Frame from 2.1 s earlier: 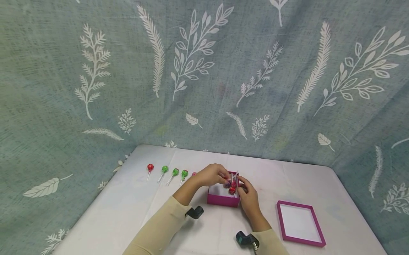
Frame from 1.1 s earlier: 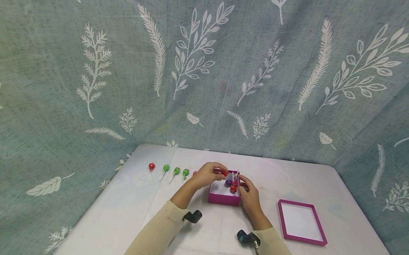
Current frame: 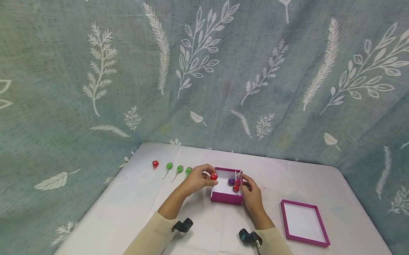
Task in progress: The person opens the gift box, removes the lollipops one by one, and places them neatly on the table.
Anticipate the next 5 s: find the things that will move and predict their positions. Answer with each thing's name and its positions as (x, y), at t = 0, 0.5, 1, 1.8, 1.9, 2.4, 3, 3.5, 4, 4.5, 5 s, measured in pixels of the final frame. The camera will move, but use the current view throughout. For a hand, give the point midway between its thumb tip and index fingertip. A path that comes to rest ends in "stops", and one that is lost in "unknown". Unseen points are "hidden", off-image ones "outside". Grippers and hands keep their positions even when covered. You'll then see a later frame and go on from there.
red lollipop: (214, 177) (200, 183) (193, 189) (192, 194) stops
left hand: (209, 178) (195, 184) (188, 189) (187, 195) (187, 195) (187, 190) (208, 182) (224, 187) (230, 193) (232, 193) (227, 178)

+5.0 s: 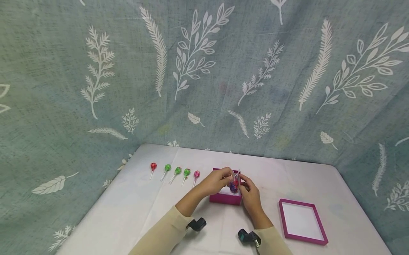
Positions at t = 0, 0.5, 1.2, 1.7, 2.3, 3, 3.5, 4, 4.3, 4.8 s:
purple lollipop: hidden hidden hidden (223, 174) (218, 175) (200, 171) (191, 172) (184, 175) (181, 181) (179, 186)
left hand: (225, 178) (220, 168) (221, 170) (223, 170) (216, 176) (197, 170) (188, 171) (181, 173) (177, 179) (175, 186)

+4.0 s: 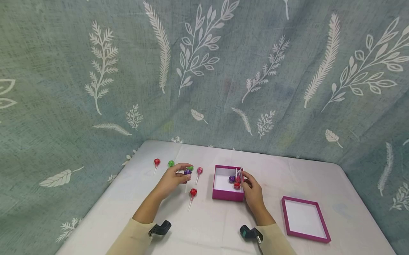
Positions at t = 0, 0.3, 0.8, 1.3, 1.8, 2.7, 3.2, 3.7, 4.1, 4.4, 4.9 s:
purple lollipop: (187, 173) (184, 179) (182, 184) (180, 188) stops
left hand: (184, 171) (180, 177) (178, 184) (177, 188) (178, 188) (178, 189) (177, 184) (192, 172) (211, 171) (221, 172) (233, 178)

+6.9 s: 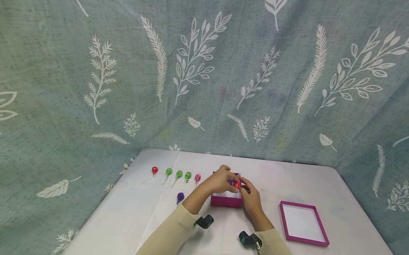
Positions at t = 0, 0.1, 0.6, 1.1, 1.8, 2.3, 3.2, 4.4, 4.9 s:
red lollipop: (237, 185) (237, 184) (234, 178) (228, 175) (218, 180) (206, 182) (185, 185) (170, 192) (168, 193)
left hand: (230, 188) (231, 186) (229, 181) (225, 176) (215, 181) (203, 183) (181, 186) (165, 191) (163, 193)

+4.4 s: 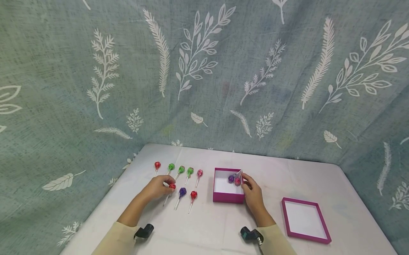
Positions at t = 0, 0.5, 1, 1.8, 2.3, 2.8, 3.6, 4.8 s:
left hand: (167, 186) (166, 188) (166, 187) (168, 180) (191, 173) (214, 173) (228, 180) (229, 184)

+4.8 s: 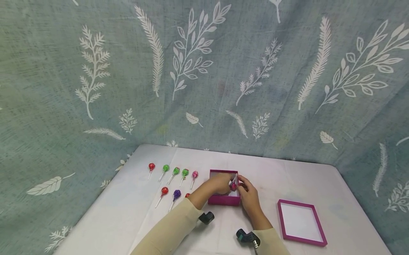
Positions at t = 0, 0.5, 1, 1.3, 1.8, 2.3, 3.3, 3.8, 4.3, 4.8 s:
purple lollipop: hidden (226, 182) (221, 178) (217, 176) (214, 174) (212, 173) (202, 172) (192, 174) (181, 178) (170, 178)
left hand: (224, 186) (222, 180) (218, 178) (213, 176) (212, 175) (208, 170) (198, 172) (187, 174) (177, 178) (166, 178)

